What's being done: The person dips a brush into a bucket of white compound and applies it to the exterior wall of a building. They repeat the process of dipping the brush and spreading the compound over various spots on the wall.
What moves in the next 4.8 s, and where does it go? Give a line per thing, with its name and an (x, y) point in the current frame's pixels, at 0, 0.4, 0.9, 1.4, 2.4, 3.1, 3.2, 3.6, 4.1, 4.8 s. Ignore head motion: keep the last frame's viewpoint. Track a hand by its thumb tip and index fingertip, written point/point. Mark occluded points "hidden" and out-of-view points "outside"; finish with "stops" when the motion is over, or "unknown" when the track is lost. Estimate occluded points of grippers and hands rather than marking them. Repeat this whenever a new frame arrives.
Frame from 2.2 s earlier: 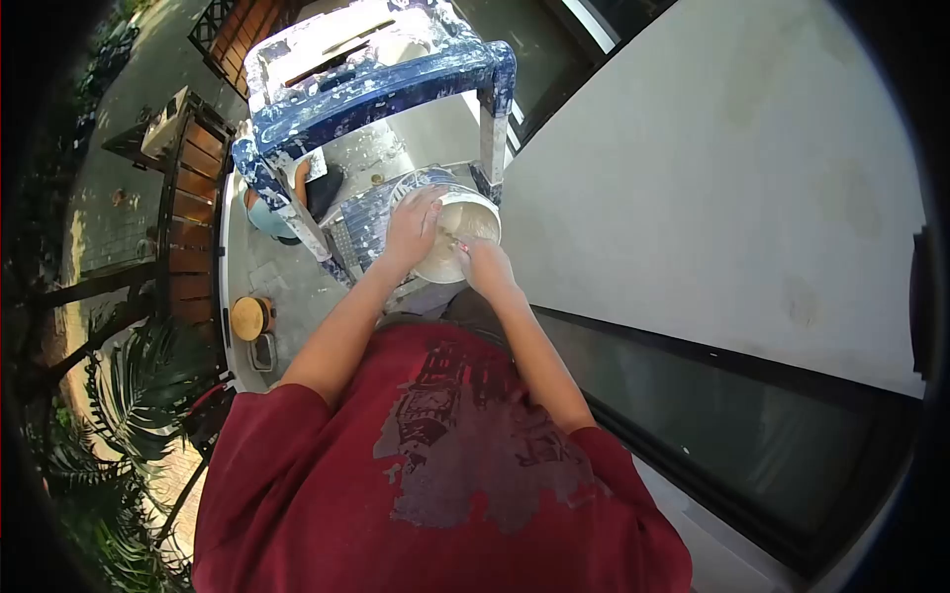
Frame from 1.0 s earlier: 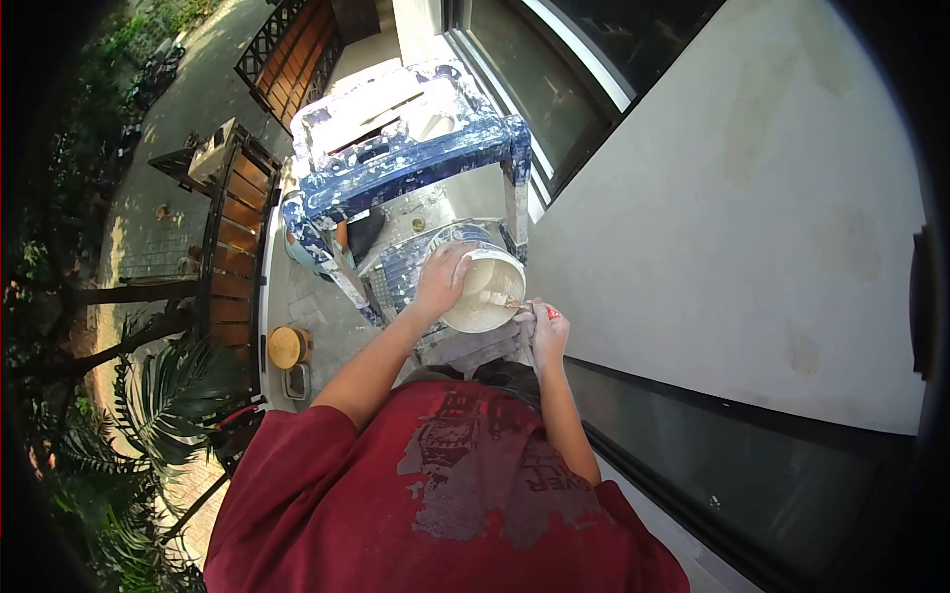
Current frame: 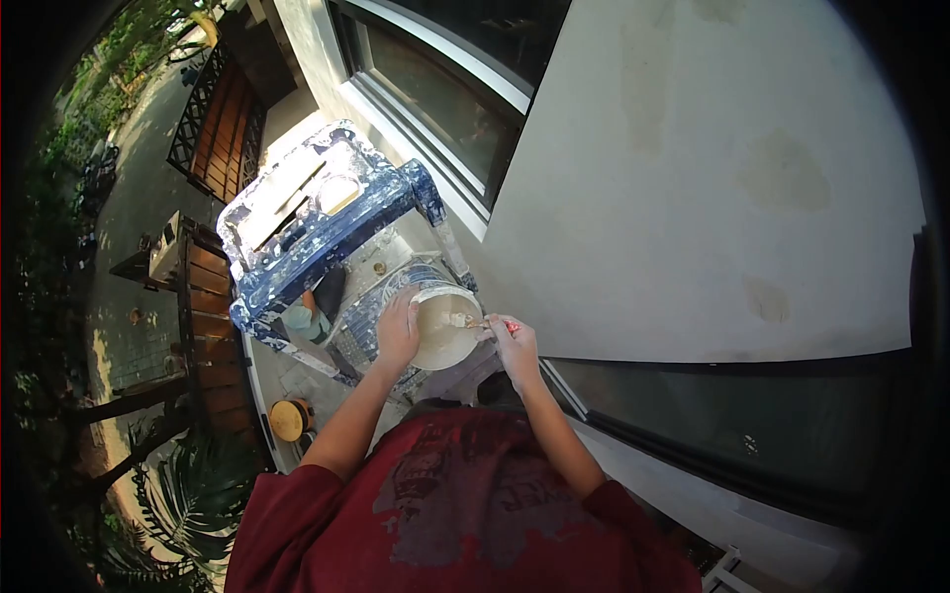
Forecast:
paintbrush with red-tipped wooden handle: (477, 323) (505, 300) (582, 292) (740, 346) (799, 450) hidden hidden hidden hidden hidden
right hand: (493, 314)/(485, 318) (549, 300)/(524, 303) (627, 327)/(603, 299) (771, 420)/(749, 406) (780, 527)/(798, 461) unknown

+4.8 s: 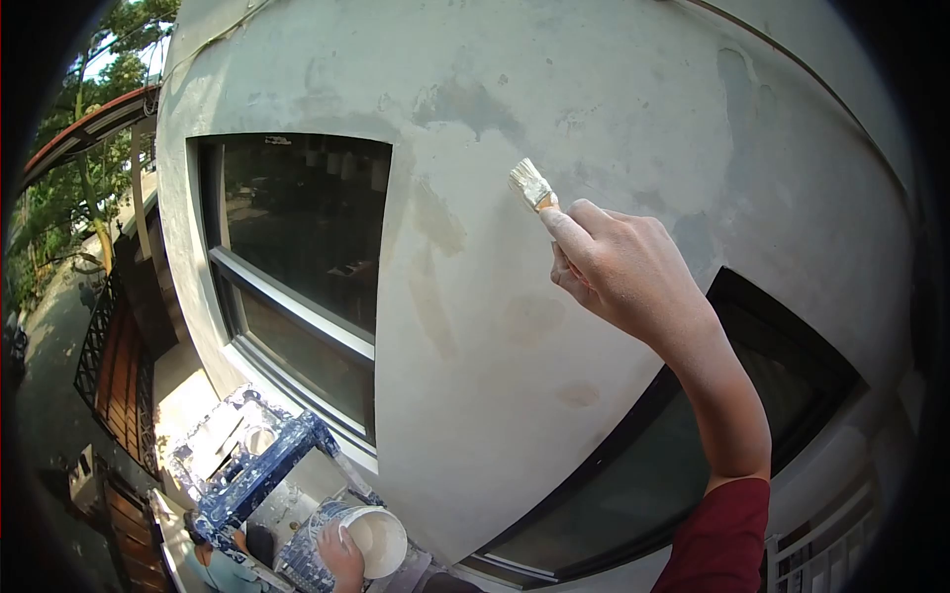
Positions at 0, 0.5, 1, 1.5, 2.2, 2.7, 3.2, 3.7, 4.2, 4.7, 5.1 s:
paintbrush with red-tipped wooden handle: (546, 205) (561, 230) (558, 240) (580, 227) (555, 249) (547, 257) (565, 242) (513, 377) (549, 262) (527, 269) (540, 279)
right hand: (568, 254)/(578, 243) (582, 281)/(588, 264) (578, 294)/(577, 264) (591, 266)/(598, 252) (556, 286)/(578, 288) (548, 302)/(561, 282) (567, 285)/(565, 265) (533, 407)/(516, 380) (538, 296)/(540, 274) (514, 310)/(534, 278) (537, 318)/(543, 295)

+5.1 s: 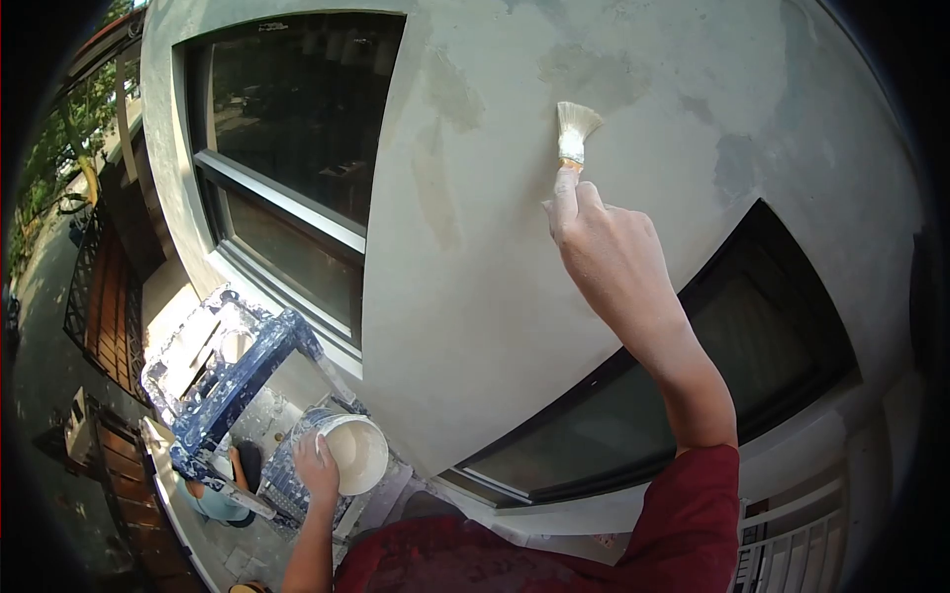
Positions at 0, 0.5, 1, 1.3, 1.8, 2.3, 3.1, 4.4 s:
paintbrush with red-tipped wooden handle: (572, 163) (630, 107) (587, 106) (562, 118) (552, 147) (557, 142) (571, 156) (638, 114)
right hand: (565, 206)/(573, 181) (658, 107)/(642, 117) (552, 110)/(582, 117) (528, 135)/(553, 126) (528, 162)/(557, 181) (534, 158)/(560, 172) (538, 187)/(568, 157) (589, 118)/(604, 124)

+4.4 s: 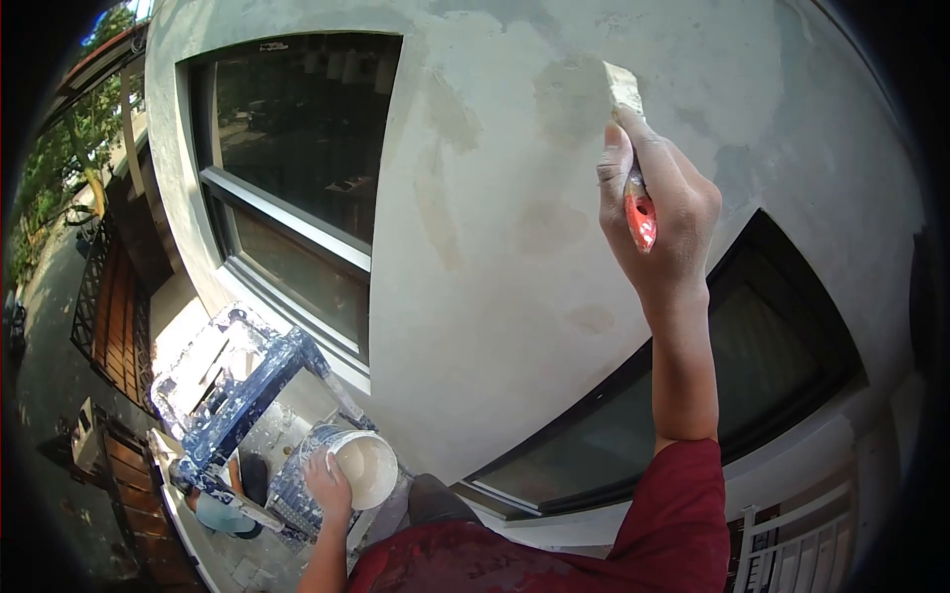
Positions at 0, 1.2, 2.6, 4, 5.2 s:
paintbrush with red-tipped wooden handle: (631, 133) (410, 424) (367, 484) (363, 482) (389, 446)
right hand: (582, 141)/(598, 145) (419, 428)/(415, 419) (367, 490)/(374, 486) (368, 481)/(368, 479) (403, 426)/(398, 441)

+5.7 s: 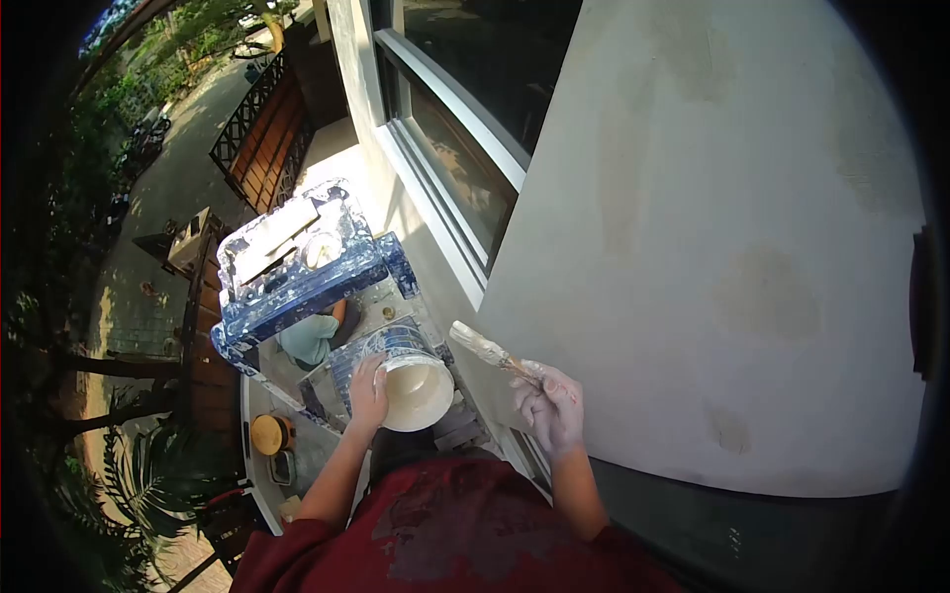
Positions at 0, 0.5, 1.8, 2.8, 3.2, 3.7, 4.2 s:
paintbrush with red-tipped wooden handle: (511, 363) (684, 396) hidden hidden hidden hidden (857, 415)
small bucket of white compound: (411, 390) (405, 386) (402, 387) (401, 386) (397, 376) stops
left hand: (382, 370)/(384, 356) (384, 358)/(384, 351) (378, 360)/(374, 352) (376, 363)/(375, 351) (364, 352)/(366, 343) stops
right hand: (551, 378)/(522, 364) (700, 475)/(698, 394) unknown

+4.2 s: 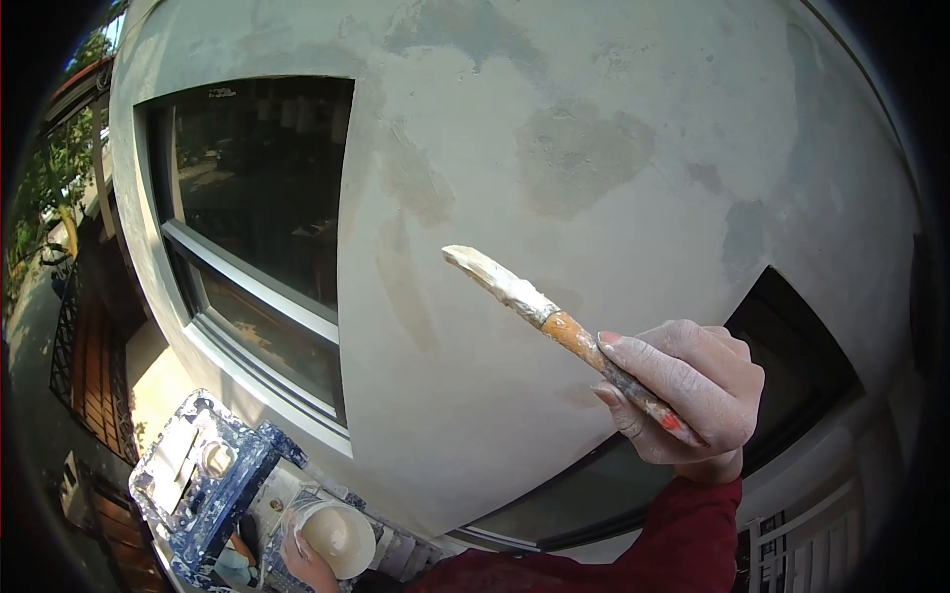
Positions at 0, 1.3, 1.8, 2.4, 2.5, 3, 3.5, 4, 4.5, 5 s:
paintbrush with red-tipped wooden handle: (568, 334) (697, 399) (807, 321) (796, 299) (762, 314) (770, 290) (772, 287) (795, 298) (800, 298) (798, 351)
small bucket of white compound: (334, 540) (313, 537) (330, 535) (338, 536) (335, 535) (339, 536) stops
left hand: (299, 537)/(293, 530) (283, 549)/(272, 539) (298, 538)/(286, 531) (307, 538)/(295, 528) (301, 535)/(290, 527) (304, 537)/(295, 529) (308, 540)/(297, 533) stops
right hand: (591, 375)/(604, 340) (735, 426)/(719, 401) (793, 366)/(821, 344) (775, 338)/(806, 309) (749, 363)/(772, 330) (764, 346)/(786, 307) (768, 344)/(788, 302) (784, 351)/(809, 312) (784, 347)/(805, 311) (831, 395)/(823, 358)

